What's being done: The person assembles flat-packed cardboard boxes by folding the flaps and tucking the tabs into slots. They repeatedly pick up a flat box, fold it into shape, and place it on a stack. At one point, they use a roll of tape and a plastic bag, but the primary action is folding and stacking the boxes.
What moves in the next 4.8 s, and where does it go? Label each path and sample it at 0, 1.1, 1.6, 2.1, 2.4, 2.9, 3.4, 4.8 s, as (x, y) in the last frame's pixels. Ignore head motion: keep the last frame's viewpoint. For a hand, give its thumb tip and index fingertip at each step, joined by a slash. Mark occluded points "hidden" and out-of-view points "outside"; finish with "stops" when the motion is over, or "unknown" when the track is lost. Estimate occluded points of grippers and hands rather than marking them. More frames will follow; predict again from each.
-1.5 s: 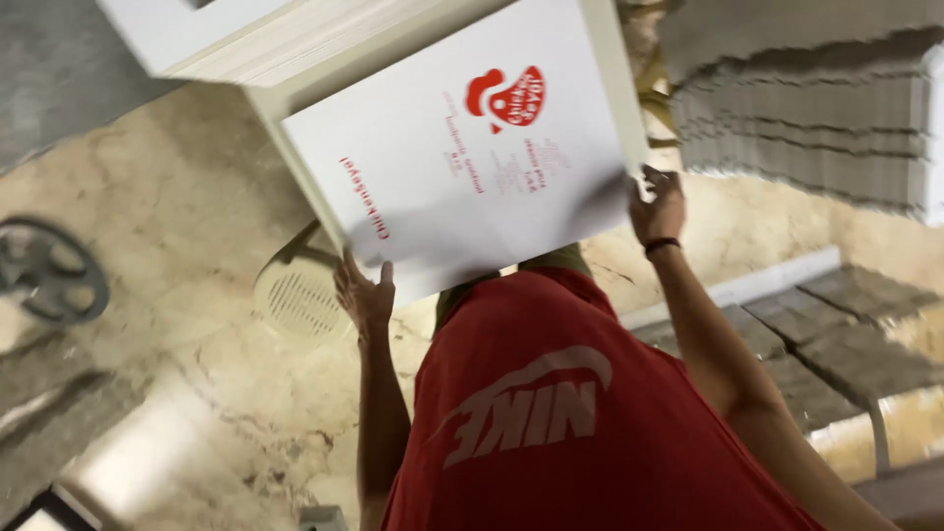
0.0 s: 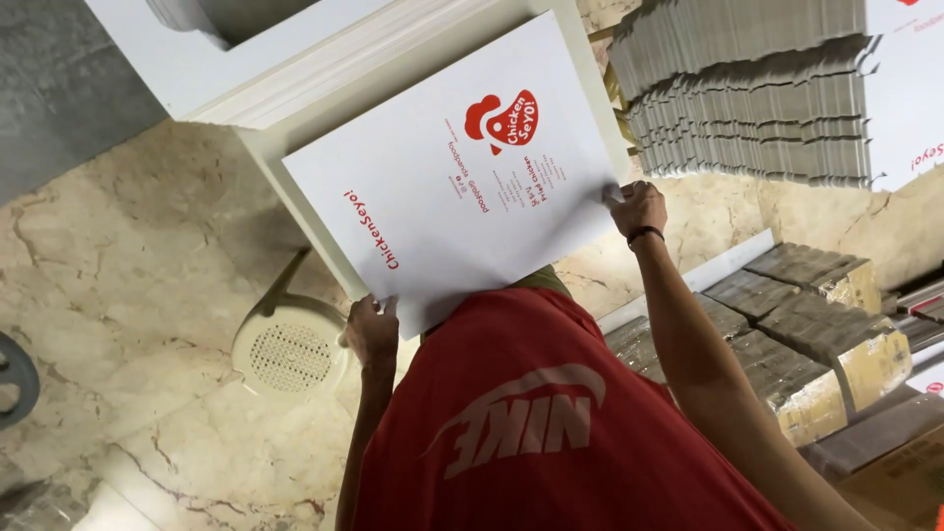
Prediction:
white printed die-cut chicken box blank: (454, 174) (465, 172) (472, 176) (465, 184) (467, 189) (469, 184) (467, 182) (478, 224)
white cardboard offcut frame: (454, 171) (465, 172) (472, 174) (465, 182) (467, 187) (469, 184) (467, 182) (486, 227)
left hand: (398, 297)/(377, 296) (395, 296)/(375, 297) (398, 296)/(374, 296) (397, 295)/(374, 295) (397, 296)/(375, 295) (399, 297)/(378, 296) (398, 295)/(377, 295) (332, 197)/(298, 160)
right hand: (604, 197)/(621, 197) (618, 192)/(618, 186) (610, 203)/(605, 203) (599, 201)/(609, 186) (601, 201)/(605, 195) (606, 204)/(611, 201) (599, 199)/(610, 201) (598, 254)/(597, 259)

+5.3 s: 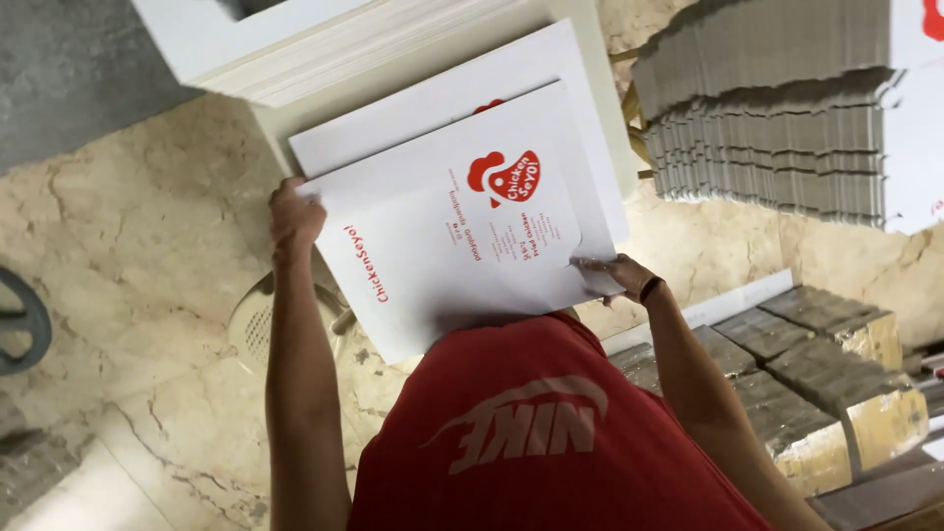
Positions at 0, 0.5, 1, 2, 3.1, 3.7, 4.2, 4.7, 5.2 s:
white printed die-cut chicken box blank: (460, 224) (471, 208) (477, 202) (470, 202) (466, 203) (472, 189) (475, 187) stops
white cardboard offcut frame: (465, 221) (471, 203) (480, 197) (474, 207) (471, 204) (476, 191) (481, 189) (490, 196) (496, 192)
left hand: (313, 193)/(304, 180) (561, 217)/(534, 154) (554, 199)/(556, 144) (534, 213)/(537, 142) (499, 262)/(506, 241) (500, 254)/(536, 216) (495, 239)/(537, 218) (487, 259)/(529, 221) (486, 254)/(533, 214)
right hand: (580, 257)/(583, 265) (588, 246)/(599, 253) (603, 194)/(597, 196) (548, 114)/(580, 126) (542, 268)/(533, 265) (524, 285)/(531, 269) (532, 288)/(526, 279) (514, 280)/(501, 277) (514, 292)/(514, 309)

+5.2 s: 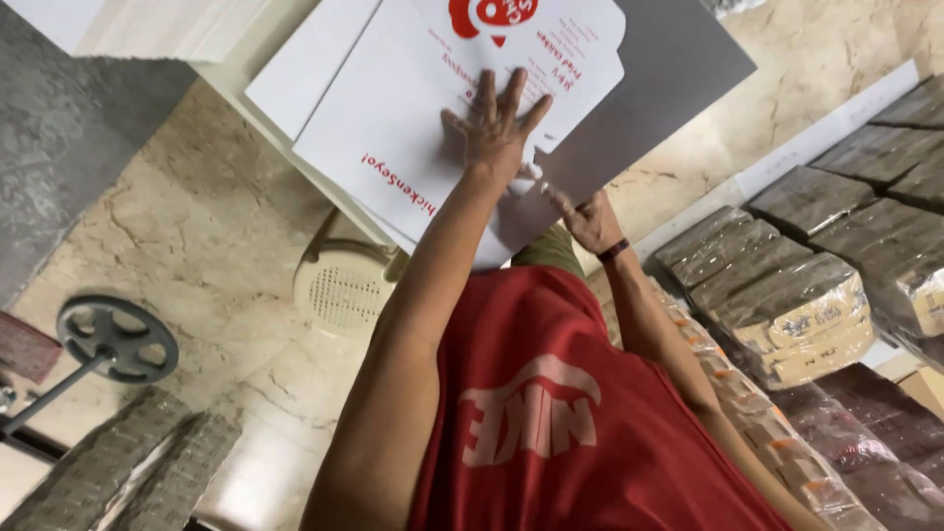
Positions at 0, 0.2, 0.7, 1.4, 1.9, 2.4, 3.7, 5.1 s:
white printed die-cut chicken box blank: (479, 86) (482, 101) (486, 101) (485, 108) (483, 110) (479, 107) (481, 99) (522, 146)
white cardboard offcut frame: (499, 86) (493, 101) (496, 101) (499, 107) (495, 109) (493, 107) (501, 99) (533, 138)
left hand: (509, 163)/(549, 98) (520, 174)/(544, 107) (509, 202)/(506, 140) (466, 196)/(497, 145) (458, 228)/(467, 166) (467, 237)/(467, 164) (443, 214)/(450, 131) (434, 166)/(434, 163)
right hand: (550, 197)/(556, 217) (554, 185)/(555, 209) (541, 192)/(541, 203) (540, 200)/(550, 223) (487, 245)/(505, 267) (482, 251)/(482, 245) (458, 260)/(465, 250) (590, 231)/(608, 222)

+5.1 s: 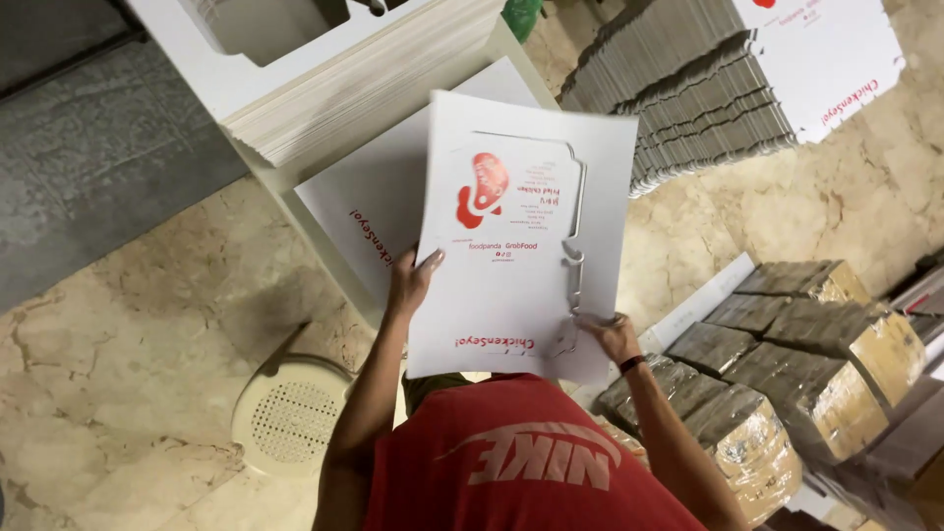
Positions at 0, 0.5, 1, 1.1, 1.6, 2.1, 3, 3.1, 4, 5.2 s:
white printed die-cut chicken box blank: (512, 245) (473, 252) (463, 249) (471, 259) (459, 223) (466, 230) (462, 226) (463, 225) (461, 220) (465, 227)
white cardboard offcut frame: (521, 239) (466, 236) (456, 236) (465, 243) (449, 209) (455, 219) (451, 216) (451, 215) (451, 210) (455, 218)
left hand: (449, 247)/(444, 250) (494, 318)/(490, 316) (400, 367)/(385, 381) (388, 369)/(361, 389) (405, 333)/(370, 322) (568, 215)/(548, 169) (558, 203)/(537, 173) (555, 204)/(537, 169) (554, 212)/(540, 162) (578, 239)/(547, 176)
right hand: (563, 320)/(575, 316) (570, 180)/(580, 126) (570, 242)/(577, 240) (573, 223)/(580, 225) (550, 180)/(560, 181) (557, 179)/(569, 181) (554, 189)/(566, 185) (562, 188)/(569, 187) (573, 201)/(583, 206) (587, 232)/(594, 251)

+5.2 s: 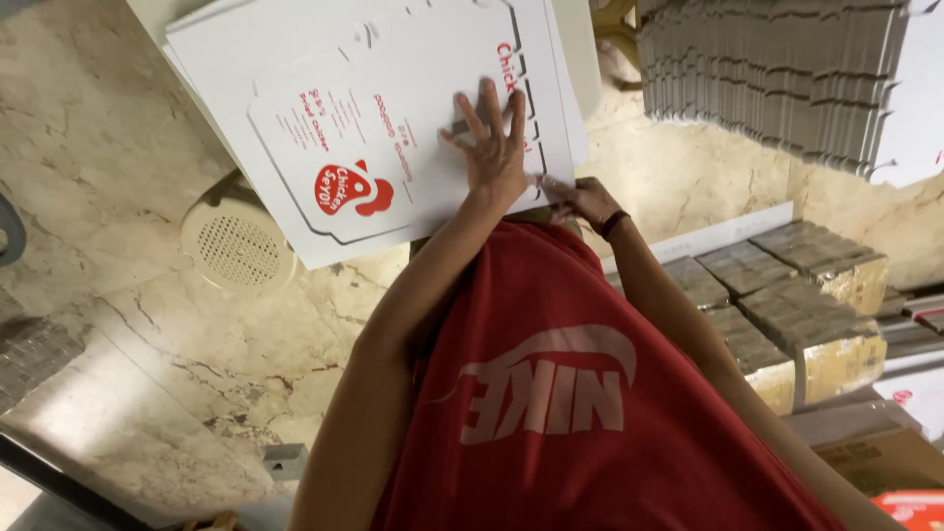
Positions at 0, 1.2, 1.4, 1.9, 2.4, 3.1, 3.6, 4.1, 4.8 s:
white printed die-cut chicken box blank: (395, 130) (397, 109) (411, 115) (425, 117) (424, 112) (426, 112) (431, 103) stops
white cardboard offcut frame: (383, 114) (405, 105) (408, 116) (407, 117) (402, 114) (402, 116) (401, 108) (401, 104) (399, 95)
left hand: (536, 181)/(519, 89) (500, 185)/(492, 110) (518, 179)/(496, 98) (504, 167)/(502, 96) (460, 200)/(459, 130) (446, 194)/(459, 128) (445, 195)/(463, 128) (426, 188)/(463, 127) (409, 190)/(386, 144)
right hand: (546, 180)/(548, 204) (522, 183)/(520, 203) (537, 169)/(527, 197) (528, 178)/(520, 201) (474, 192)/(469, 218) (468, 201)/(485, 233) (464, 195)/(453, 232) (462, 197)/(458, 231) (481, 229)/(486, 240)

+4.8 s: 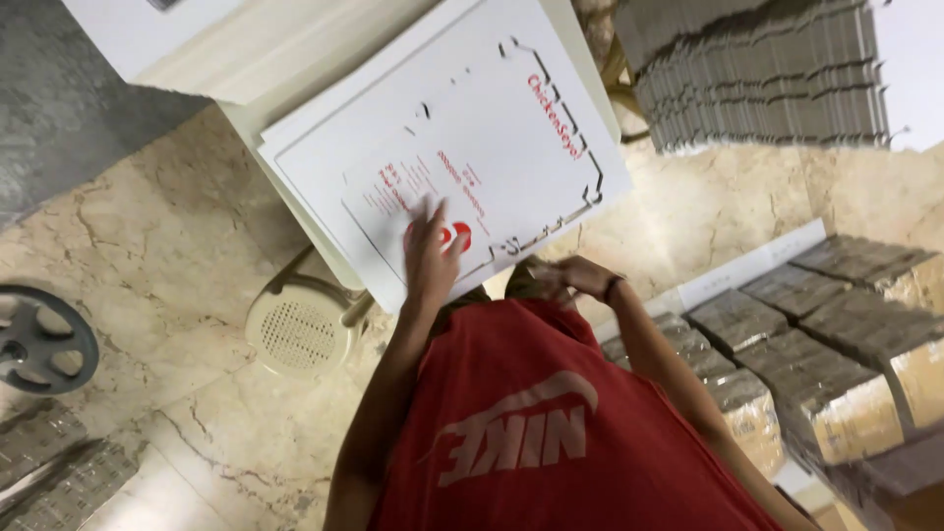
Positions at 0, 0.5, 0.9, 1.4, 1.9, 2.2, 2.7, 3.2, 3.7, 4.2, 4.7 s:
white printed die-cut chicken box blank: (466, 174) (463, 173) (465, 170) (460, 165) (467, 171) (473, 168) (473, 168) (473, 168) (473, 168) (461, 165) (484, 196)
white cardboard offcut frame: (454, 155) (455, 172) (461, 171) (456, 164) (459, 178) (389, 58) outside outside outside stops
left hand: (466, 236)/(444, 199) (409, 271)/(360, 285) (406, 280)/(357, 290) (400, 270)/(363, 275) (388, 300)/(336, 310) (292, 235)/(220, 255) outside (216, 63)/outside (212, 47)/outside (413, 237)/(354, 238) (396, 246)/(380, 228)
right hand: (534, 262)/(538, 275) (553, 132)/(586, 113) (565, 127)/(584, 104) (571, 111)/(583, 89) (594, 117)/(616, 66) outside outside outside outside (553, 149)/(566, 109) (578, 144)/(582, 134)

